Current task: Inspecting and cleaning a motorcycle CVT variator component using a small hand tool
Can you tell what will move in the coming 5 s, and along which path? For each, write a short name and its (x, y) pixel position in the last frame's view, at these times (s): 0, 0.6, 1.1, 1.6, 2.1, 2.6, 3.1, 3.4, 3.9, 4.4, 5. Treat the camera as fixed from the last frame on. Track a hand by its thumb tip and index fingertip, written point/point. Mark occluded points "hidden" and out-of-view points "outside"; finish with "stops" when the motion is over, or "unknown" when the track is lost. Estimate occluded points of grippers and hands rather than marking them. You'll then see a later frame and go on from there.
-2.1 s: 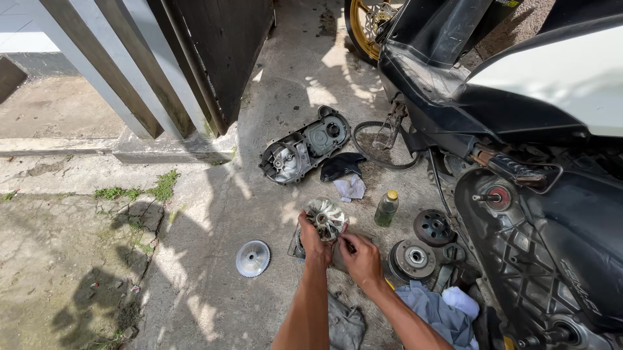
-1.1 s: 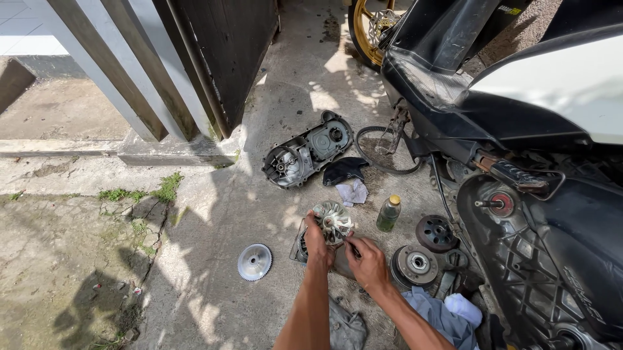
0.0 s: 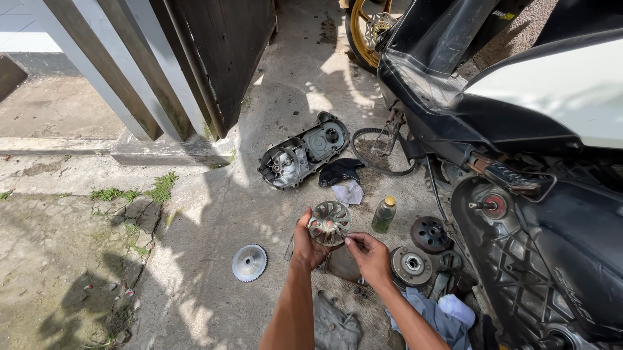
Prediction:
finned metal variator pulley: (328, 224) (326, 225) (327, 228) (325, 229) (324, 228) (322, 228) (312, 233) (314, 234) (321, 236) stops
small thin metal hand tool: (354, 242) (355, 247) (350, 251) (346, 253) (345, 254) (351, 254) (359, 261) (359, 261) (342, 256) stops
left hand: (308, 208)/(329, 211) (305, 209)/(323, 213) (308, 211)/(326, 217) (303, 212)/(327, 218) (301, 212)/(325, 216) (299, 214)/(318, 214) (290, 214)/(304, 222) (295, 213)/(307, 224) (300, 222)/(318, 225) stops
right hand: (347, 243)/(346, 239) (349, 246)/(348, 238) (346, 253)/(346, 245) (341, 252)/(341, 245) (339, 254)/(339, 245) (344, 253)/(345, 245) (367, 273)/(364, 274) (358, 281)/(361, 281) (337, 257)/(336, 248) stops

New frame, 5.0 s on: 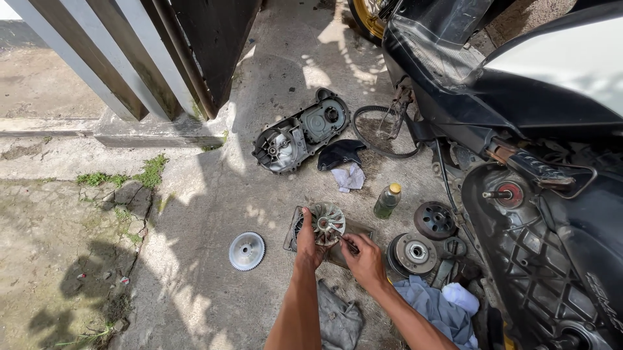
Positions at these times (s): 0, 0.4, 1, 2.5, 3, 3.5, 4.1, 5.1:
small thin metal hand tool: (348, 244) (345, 248) (346, 249) (348, 247) (364, 234) (349, 232) hidden hidden
left hand: (302, 210)/(324, 213) (300, 210)/(323, 214) (300, 210)/(323, 215) (303, 209)/(323, 217) (325, 216)/(325, 213) (324, 216)/(327, 215) (321, 215)/(324, 224) (322, 213)/(323, 226)
right hand: (344, 246)/(345, 237) (340, 250)/(341, 238) (339, 249)/(341, 238) (343, 248)/(345, 236) (358, 236)/(357, 229) (348, 235)/(348, 229) (353, 221)/(348, 219) (354, 215)/(352, 217)

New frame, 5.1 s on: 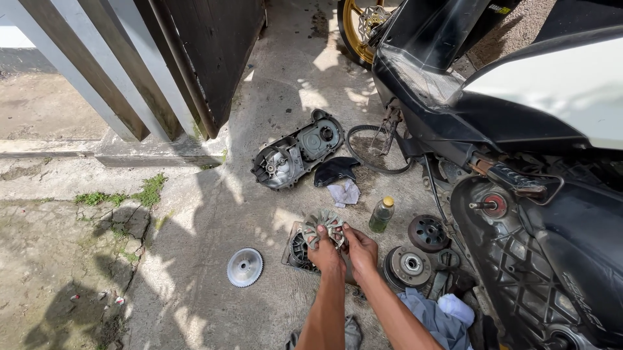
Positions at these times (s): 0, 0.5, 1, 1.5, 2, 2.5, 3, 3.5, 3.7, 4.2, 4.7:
finned metal variator pulley: (323, 231) (322, 232) (321, 230) (321, 227) (320, 229) (323, 226) (335, 220) (324, 223) stops
small thin metal hand tool: hidden hidden hidden (345, 236) (343, 244) (341, 242) (339, 248) (344, 236) (343, 244) (343, 237) (341, 243)
left hand: (315, 227)/(317, 240) (315, 228)/(315, 241) (314, 227)/(313, 230) (318, 219)/(317, 226) (319, 219)/(317, 232) (321, 217)/(316, 222) (333, 217)/(334, 219) (323, 216)/(318, 219) (324, 213)/(318, 217) (325, 215)/(319, 219) (317, 218)/(314, 229)
right hand: (345, 228)/(344, 230) (342, 227)/(341, 229) (344, 230)/(342, 232) (345, 239)/(345, 236) (340, 247)/(338, 244) (341, 246)/(339, 245) (337, 251)/(334, 254) (346, 238)/(344, 238) (338, 245)/(337, 244) (344, 240)/(341, 242) (337, 243)/(336, 244)

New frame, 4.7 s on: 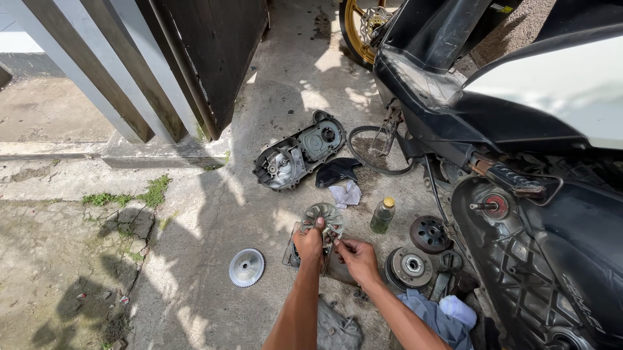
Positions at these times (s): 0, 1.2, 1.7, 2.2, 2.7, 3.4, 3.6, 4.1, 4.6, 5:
small thin metal hand tool: (341, 243) (343, 245) (336, 249) (332, 262) hidden hidden hidden hidden hidden hidden
left hand: (317, 219)/(314, 230) (293, 210)/(314, 205) (295, 204)/(322, 203) (301, 209)/(323, 198) (301, 215)/(319, 212) (298, 222)/(318, 219) (300, 222)/(321, 222) (298, 224)/(319, 223) (297, 223)/(318, 220) (296, 222)/(313, 218)
right hand: (336, 243)/(336, 244) (341, 250)/(345, 243) (336, 256)/(336, 244) (330, 265)/(329, 252) (328, 260)/(328, 253) (330, 258)/(328, 247) (331, 257)/(331, 248) (328, 260)/(326, 250) (329, 258)/(326, 249) (330, 268)/(327, 258)

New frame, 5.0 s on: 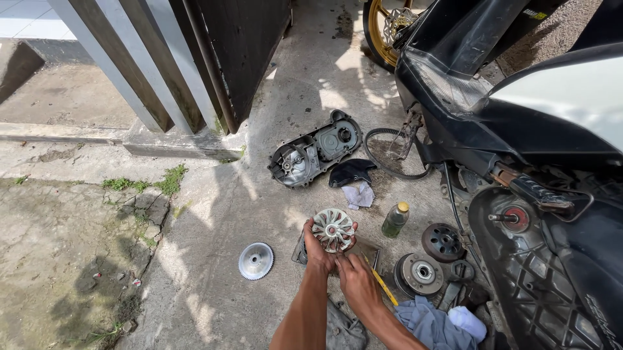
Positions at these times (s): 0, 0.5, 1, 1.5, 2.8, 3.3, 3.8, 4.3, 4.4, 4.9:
right hand: (342, 268)/(340, 258) (344, 267)/(341, 256) (343, 266)/(340, 258) (340, 264)/(338, 250) (339, 259)/(336, 247) (341, 256)/(339, 245) (340, 254)/(339, 244) (341, 254)/(339, 244) (344, 268)/(339, 256) (345, 259)/(344, 247)

